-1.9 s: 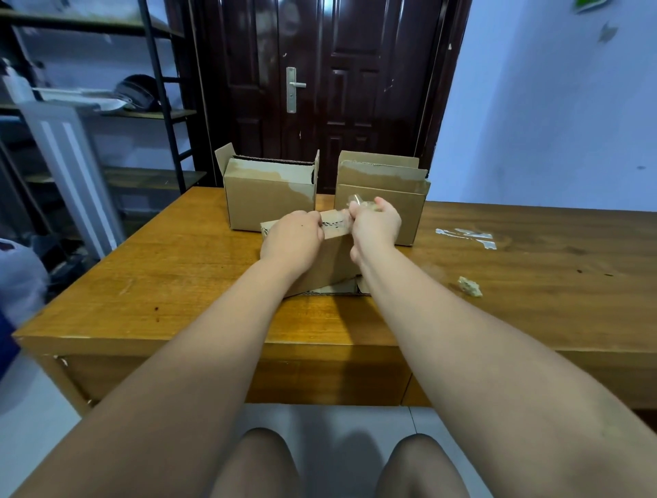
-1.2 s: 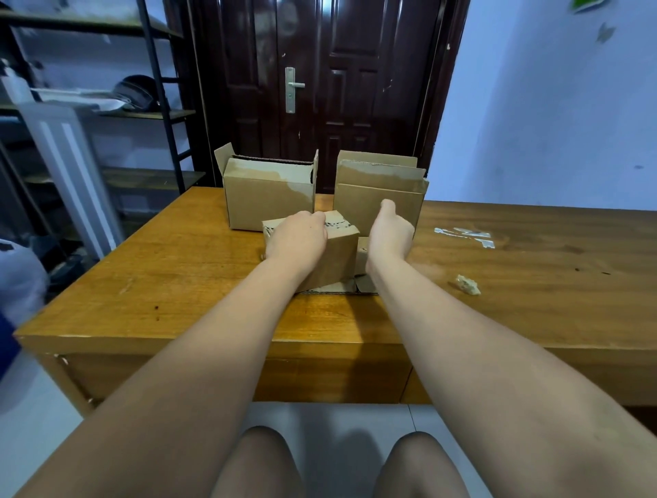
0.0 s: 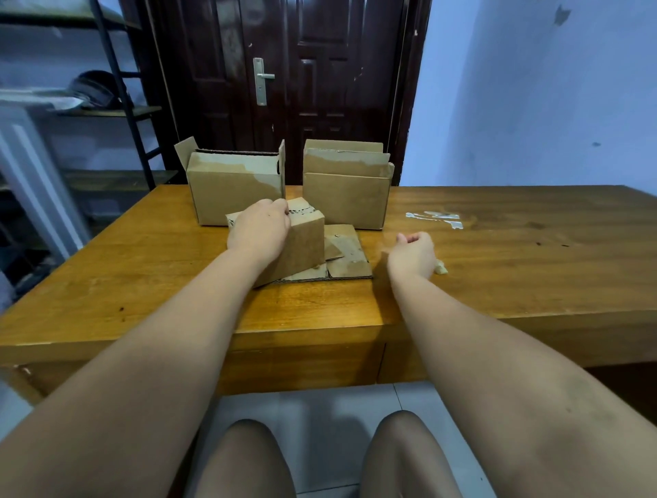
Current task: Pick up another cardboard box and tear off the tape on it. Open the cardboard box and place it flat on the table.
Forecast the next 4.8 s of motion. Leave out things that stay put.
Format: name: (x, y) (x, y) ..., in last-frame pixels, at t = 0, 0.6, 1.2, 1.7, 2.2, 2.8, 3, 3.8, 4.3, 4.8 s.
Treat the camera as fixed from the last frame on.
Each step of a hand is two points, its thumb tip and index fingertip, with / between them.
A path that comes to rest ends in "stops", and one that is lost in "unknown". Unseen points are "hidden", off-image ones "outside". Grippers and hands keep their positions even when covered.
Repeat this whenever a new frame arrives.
small brown cardboard box: (291, 244) (290, 244) (289, 245) (287, 244) (316, 173) (321, 204) (322, 208) (311, 241) (311, 251) (310, 255)
crumpled clear tape: hidden (445, 216) (439, 247) stops
left hand: (281, 205)/(283, 209) (280, 204)/(282, 208) (304, 214)/(281, 211) (302, 225)/(283, 200) (309, 138)/(304, 130) (283, 174)/(282, 159) (271, 173)/(291, 174) (283, 244)/(275, 229) (287, 263)/(285, 244) (281, 244)/(264, 238)
right hand: (406, 233)/(404, 238) (393, 243)/(429, 212) (381, 239)/(378, 234) (329, 194)/(316, 199) (352, 176)/(335, 191) (357, 197)/(361, 214) (363, 201)/(361, 217) (339, 230)/(342, 232) (338, 254)/(340, 242) (340, 254)/(346, 248)

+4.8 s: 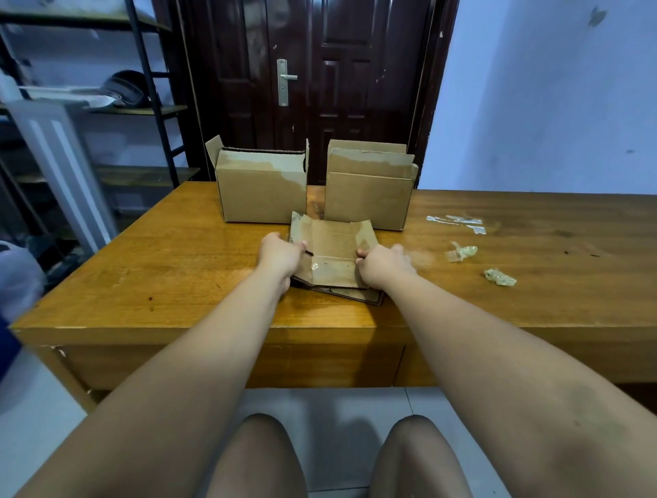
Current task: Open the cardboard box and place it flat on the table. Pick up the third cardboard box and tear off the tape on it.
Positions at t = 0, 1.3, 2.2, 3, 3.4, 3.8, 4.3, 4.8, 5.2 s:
small brown cardboard box: (333, 254) (320, 252) (335, 234) (347, 231) stops
larger brown cardboard box: (369, 188) (369, 188) (369, 188) (357, 182) (363, 160) (378, 128) (357, 159) (353, 186) (339, 203)
clear packing tape strip: hidden hidden hidden hidden hidden (343, 59) (321, 125) (349, 141) (337, 153)
left hand: (303, 242)/(286, 236) (288, 245)/(260, 221) (327, 243)/(321, 243) (335, 238)/(342, 234) (331, 231)/(332, 216) (323, 216)/(321, 212) (351, 213)/(320, 207) (353, 210)/(299, 173) (326, 212)/(285, 172)
right hand: (360, 254)/(367, 249) (385, 254)/(376, 242) (350, 244)/(351, 217) (369, 172)/(366, 150) (386, 145)/(384, 147) (411, 133)/(411, 134) (404, 156)/(387, 172) (404, 196)/(374, 216) (393, 194)/(394, 205)

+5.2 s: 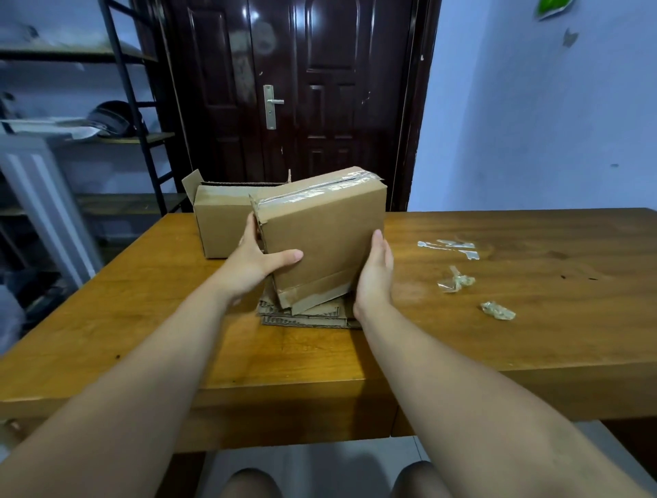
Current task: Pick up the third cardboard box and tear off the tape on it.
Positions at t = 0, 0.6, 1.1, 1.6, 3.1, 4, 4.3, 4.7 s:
larger brown cardboard box: (323, 239) (317, 253) (323, 256) (320, 264) (336, 270) (320, 268) stops
clear packing tape strip: (318, 189) (318, 198) (322, 214) (318, 220) (288, 225) (331, 213) (327, 214) (322, 217)
left hand: (308, 255)/(265, 209) (304, 268)/(281, 228) (311, 275)/(292, 256) (273, 224)/(260, 224) (359, 206)/(340, 218) (323, 201)/(334, 200) (319, 193)/(329, 189) (351, 210)/(341, 197)
right hand: (379, 229)/(382, 237) (381, 189)/(369, 221) (377, 220)/(360, 236) (372, 222)/(370, 242) (370, 222)/(354, 208) (369, 218)/(346, 203) (350, 217)/(331, 218) (351, 215)/(336, 217)

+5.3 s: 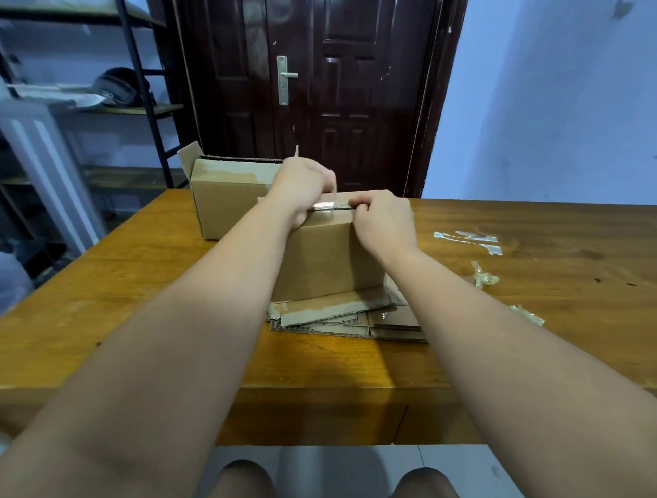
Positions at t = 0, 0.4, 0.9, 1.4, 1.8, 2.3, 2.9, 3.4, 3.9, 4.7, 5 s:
larger brown cardboard box: (328, 257) (322, 253) (319, 257) stops
clear packing tape strip: (323, 204) (285, 196) (277, 202) (270, 207) (251, 197) (228, 206) (210, 218) (189, 235) (278, 187) (305, 178) (313, 175)
left hand: (326, 195)/(333, 191) (291, 147)/(275, 149) (278, 198)/(281, 189) (284, 197)/(261, 200) (237, 187)/(240, 192) (248, 200)/(254, 222) (239, 217)/(243, 214) (203, 211)/(215, 242) (293, 184)/(283, 156) (313, 166)/(306, 174) (329, 179)/(319, 184)
right hand: (367, 204)/(347, 197) (368, 204)/(348, 204) (319, 203)/(308, 194) (299, 201)/(294, 205) (299, 200)/(296, 204) (301, 199)/(297, 203) (302, 198)/(296, 204) (303, 198)/(298, 203) (301, 199)/(301, 207) (300, 204)/(306, 159) (315, 184)/(302, 183)

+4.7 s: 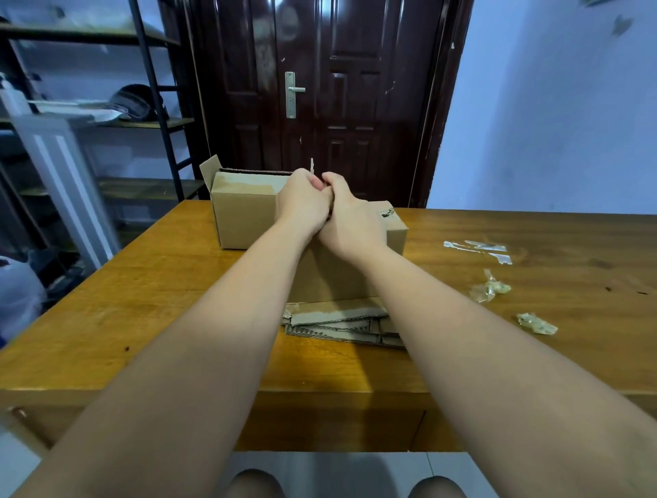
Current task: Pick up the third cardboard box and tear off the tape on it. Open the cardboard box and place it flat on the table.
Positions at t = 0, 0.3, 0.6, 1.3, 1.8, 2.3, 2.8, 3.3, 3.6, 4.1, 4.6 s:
larger brown cardboard box: (337, 267) (337, 267) (337, 267) (341, 268) (346, 266) (346, 265) (346, 265) (342, 268) (336, 259) (333, 215) (355, 207)
clear packing tape strip: (326, 190) (333, 188) (341, 185) hidden hidden (455, 245) (443, 251) (431, 257) stops
left hand: (331, 179)/(324, 186) (347, 191)/(338, 196) (334, 194)/(345, 205) (367, 212)/(337, 204) (378, 243)/(350, 200) (378, 241)/(349, 199) (377, 242)/(349, 200) (377, 228)/(334, 211) (361, 225)/(329, 194) (330, 165)/(316, 161) (332, 128)/(348, 161)
right hand: (319, 215)/(324, 173) (334, 196)/(320, 195) (324, 197)/(321, 169) (396, 196)/(387, 239) (415, 264)/(412, 237) (456, 254)/(440, 259) (418, 231)/(437, 206) (387, 217)/(395, 208) (384, 204)/(391, 198) (417, 201)/(383, 226) (401, 188)/(397, 192)

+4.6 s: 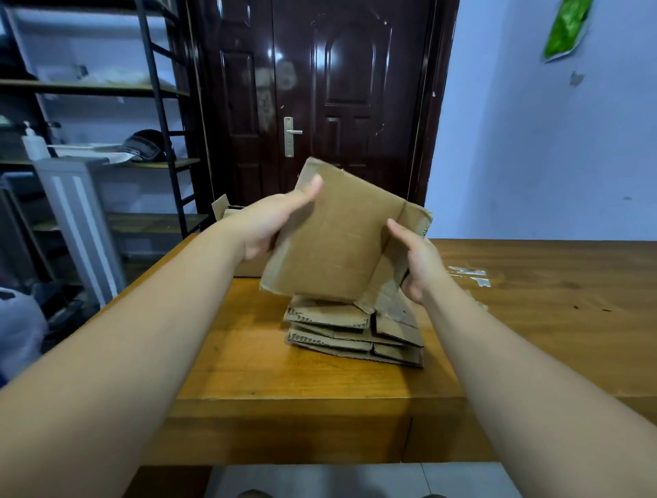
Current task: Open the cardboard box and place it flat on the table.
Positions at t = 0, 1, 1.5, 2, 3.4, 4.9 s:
small brown cardboard box: (347, 316) (347, 316) (347, 316) (347, 316) (346, 321) (302, 346)
larger brown cardboard box: (344, 238) (347, 250) (367, 217) (360, 205) (365, 207) (342, 292)
flattened cardboard box: (352, 348) (352, 348) (352, 348) (352, 348) (382, 358) (303, 353)
left hand: (323, 178)/(337, 202) (292, 218)/(312, 227) (310, 241)/(293, 254) (302, 226)/(307, 217) (381, 361)/(368, 313) (279, 270)/(313, 275)
right hand: (382, 222)/(380, 225) (388, 235)/(387, 224) (407, 228)/(409, 220) (437, 185)/(403, 190) (405, 210)/(404, 203) (304, 307)/(295, 308)

